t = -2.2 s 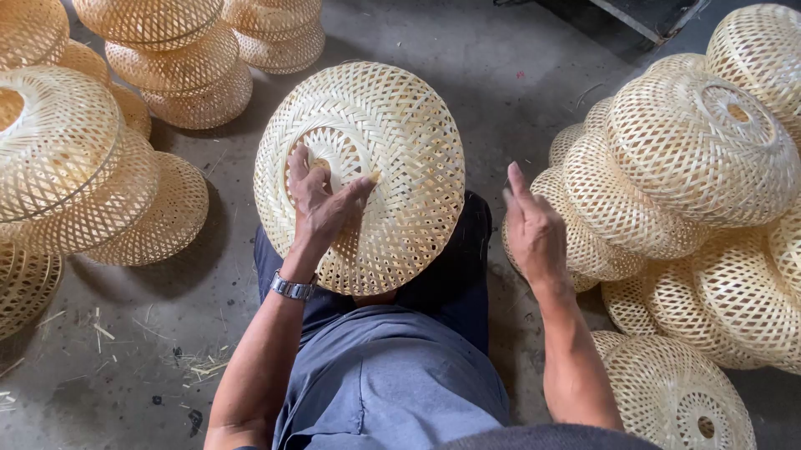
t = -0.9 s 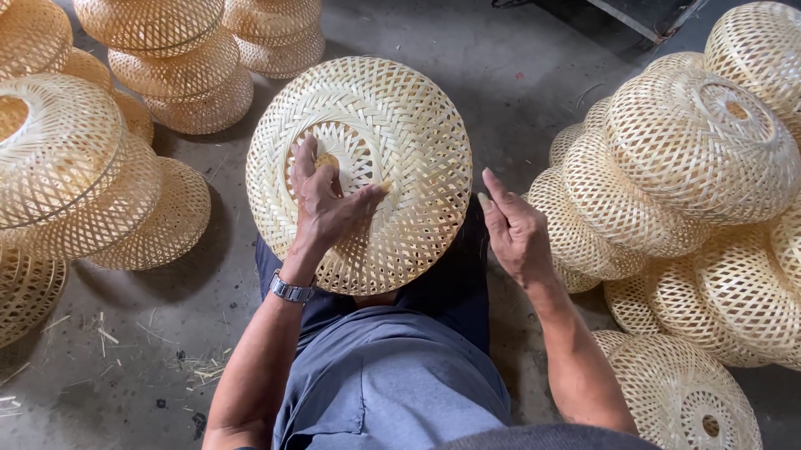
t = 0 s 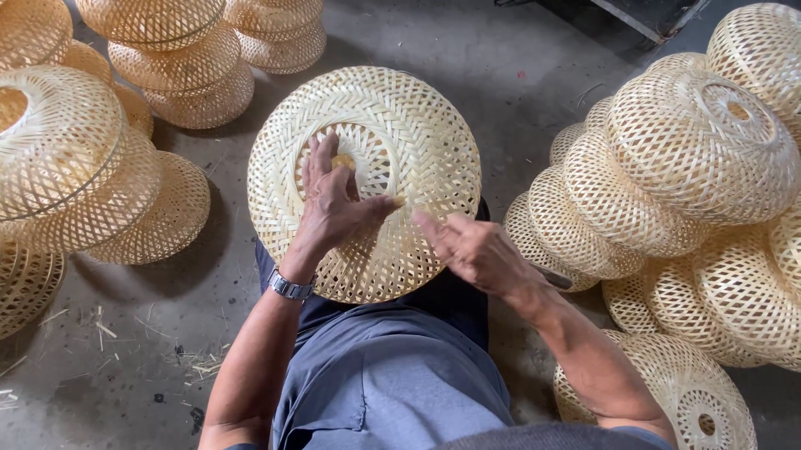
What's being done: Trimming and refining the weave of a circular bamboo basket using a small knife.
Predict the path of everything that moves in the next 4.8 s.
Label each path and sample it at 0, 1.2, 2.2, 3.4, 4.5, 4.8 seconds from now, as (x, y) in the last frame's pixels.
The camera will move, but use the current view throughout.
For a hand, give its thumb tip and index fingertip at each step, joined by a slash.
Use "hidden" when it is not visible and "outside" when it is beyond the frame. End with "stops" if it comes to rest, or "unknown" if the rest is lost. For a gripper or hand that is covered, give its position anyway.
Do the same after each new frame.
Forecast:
round woven bamboo basket: (364, 184) (366, 188) (365, 173) (364, 174) (385, 179) (388, 186)
small dark knife: (503, 255) (503, 252) (521, 268) (514, 243) (501, 239) (502, 247)
left hand: (393, 204)/(357, 196) (393, 199)/(363, 194) (385, 197)/(350, 183) (391, 203)/(354, 176) (375, 188)/(360, 191) (379, 190)/(371, 192)
right hand: (441, 236)/(417, 218) (429, 242)/(412, 210) (452, 241)/(463, 190) (448, 211)/(440, 176) (480, 225)/(485, 204) (457, 226)/(467, 201)

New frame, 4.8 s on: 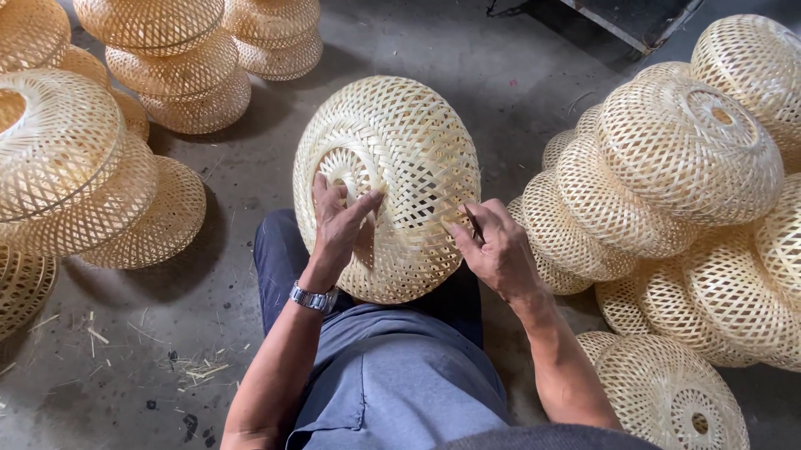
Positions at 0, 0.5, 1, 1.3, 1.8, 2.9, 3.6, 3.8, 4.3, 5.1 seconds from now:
round woven bamboo basket: (387, 189) (396, 207) (401, 207) (402, 206) (406, 206) (407, 181) (404, 167) (390, 161) (356, 135) (346, 128)
small dark knife: (498, 247) (491, 245) (511, 252) (515, 251) (518, 252) (517, 261) (528, 267) (532, 269) (540, 274) (537, 274)
left hand: (377, 193)/(369, 195) (384, 197)/(375, 218) (386, 203)/(383, 215) (385, 204)/(382, 214) (389, 207)/(386, 212) (364, 192)/(366, 196) (361, 179)/(365, 192) (366, 182)/(359, 180) (370, 184)/(339, 189) (379, 188)/(338, 196)
right hand: (454, 228)/(465, 203) (445, 237)/(461, 205) (461, 240)/(465, 209) (461, 241)/(462, 211) (463, 248)/(465, 212) (482, 240)/(484, 223) (494, 219)/(482, 222) (500, 224)/(511, 187) (457, 247)/(468, 204) (455, 246)/(472, 191)

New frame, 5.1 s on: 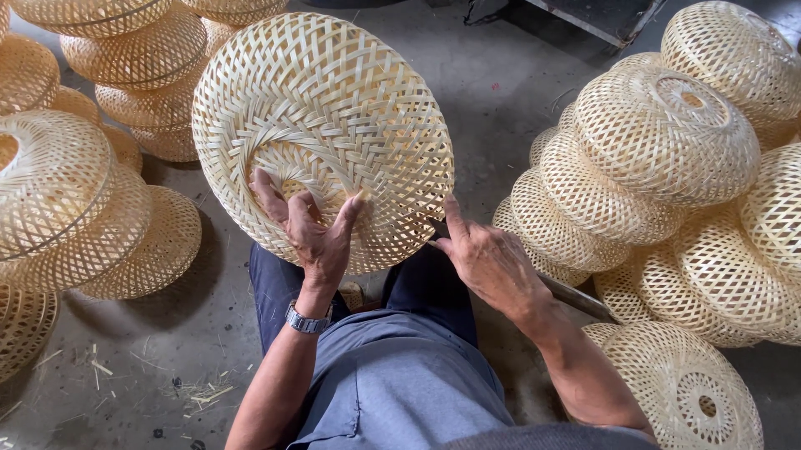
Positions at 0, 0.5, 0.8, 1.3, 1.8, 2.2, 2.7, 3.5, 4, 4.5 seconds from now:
round woven bamboo basket: (323, 144) (343, 168) (358, 171) (349, 175) (332, 163) (327, 163) (358, 188) (338, 176) (344, 181) (373, 193)
small dark knife: (519, 270) (488, 274) (471, 269) (502, 268) (508, 263) (506, 269) (495, 271) (493, 272) (490, 270) (486, 268)
left hand: (360, 198)/(322, 210) (353, 198)/(324, 203) (354, 196)/(336, 201) (351, 197)/(329, 204) (352, 198)/(322, 205) (353, 196)/(321, 210) (358, 200)/(340, 210) (349, 198)/(320, 204) (341, 199)/(322, 203) (341, 205)/(343, 213)
right hand: (438, 249)/(449, 195) (435, 250)/(420, 218) (435, 247)/(425, 222) (438, 247)/(423, 217) (429, 250)/(425, 195) (426, 247)/(411, 207) (427, 257)/(410, 224) (429, 251)/(444, 201) (423, 254)/(410, 225) (437, 240)/(444, 219)

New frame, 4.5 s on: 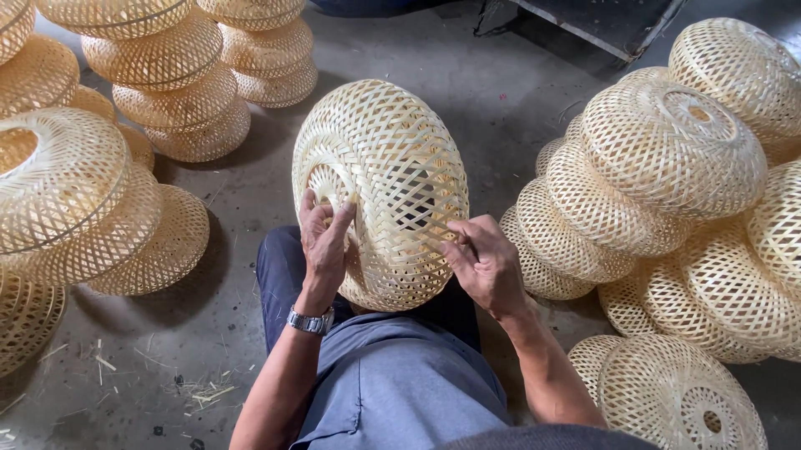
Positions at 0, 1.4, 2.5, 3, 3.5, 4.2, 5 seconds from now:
round woven bamboo basket: (380, 195) (389, 212) (389, 182) (374, 179) (362, 152) (356, 183) (359, 189)
small dark knife: (492, 271) (499, 252) hidden (496, 263) (487, 274) hidden hidden
left hand: (348, 206)/(350, 215) (352, 219)/(361, 231) (349, 200)/(353, 206) (350, 198)/(336, 218) (319, 182)/(330, 185) (333, 195)/(333, 198) (324, 196)/(322, 214)
right hand: (444, 243)/(451, 222) (455, 247)/(437, 218) (469, 225)/(488, 197) (448, 240)/(464, 227) (459, 236)/(475, 211) (499, 224)/(481, 258) (463, 215)/(463, 183)

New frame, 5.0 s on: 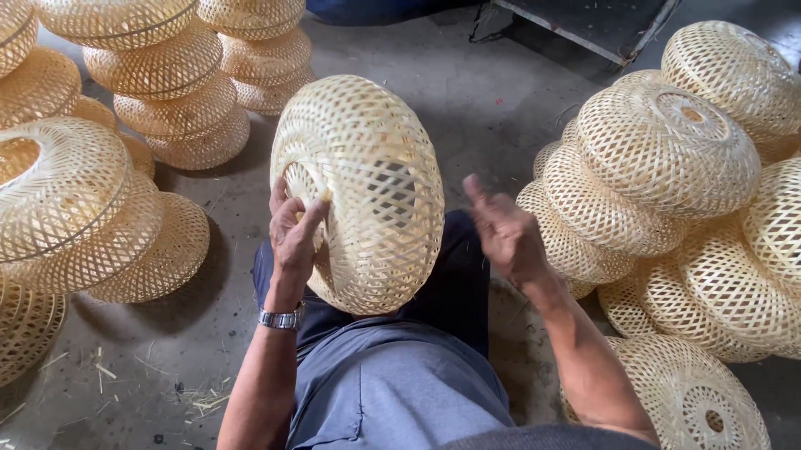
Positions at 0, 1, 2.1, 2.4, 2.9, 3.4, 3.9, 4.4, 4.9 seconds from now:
round woven bamboo basket: (358, 194) (361, 205) (350, 205) (370, 218) (375, 221) (380, 224) (365, 202) (340, 188) (378, 215)
small dark knife: hidden (487, 263) (498, 253) (529, 250) (530, 240) (524, 240) (512, 242) (494, 257) (472, 276)
left hand: (323, 201)/(321, 219) (326, 211)/(328, 230) (327, 218)/(322, 234) (327, 206)/(327, 233) (333, 206)/(333, 232) (332, 208)/(339, 224) (318, 213)/(328, 207) (318, 215)/(314, 222) (314, 213)/(326, 192)
right hand: (460, 218)/(460, 187) (442, 241)/(448, 190) (490, 196)/(486, 171) (457, 238)/(456, 181) (450, 242)/(443, 174) (467, 210)/(455, 182) (479, 213)/(483, 184) (459, 232)/(463, 204) (428, 270)/(428, 213)

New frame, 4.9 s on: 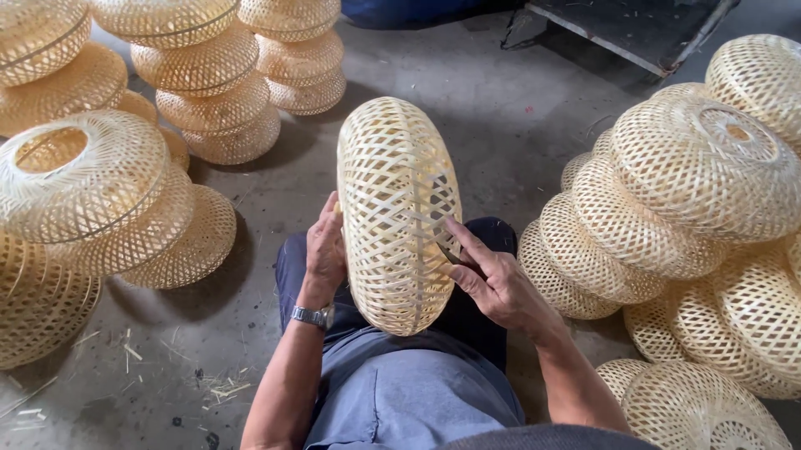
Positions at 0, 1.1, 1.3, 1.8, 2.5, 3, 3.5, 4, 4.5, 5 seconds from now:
round woven bamboo basket: (399, 215) (389, 214) (400, 219) (407, 223) (402, 213) (394, 194) (396, 203) (366, 184) (367, 182) (357, 187)
small dark knife: (493, 283) (536, 284) (532, 275) (530, 241) (525, 255) (528, 266) (518, 273) (507, 280) (510, 288) (491, 295)
left hand: (336, 210)/(349, 191) (348, 216)/(354, 213) (357, 222)/(359, 226) (369, 223)/(366, 229) (369, 226)/(364, 229) (353, 226)/(352, 225) (365, 219)/(360, 227) (366, 224)/(347, 214) (368, 220)/(344, 216) (329, 207)/(335, 211)
right hand: (449, 273)/(451, 216) (467, 266)/(455, 237) (469, 252)/(477, 197) (468, 248)/(462, 220) (465, 254)/(462, 218) (502, 224)/(509, 197) (469, 257)/(475, 209) (456, 252)/(481, 204) (455, 248)/(456, 211) (441, 277)/(444, 227)

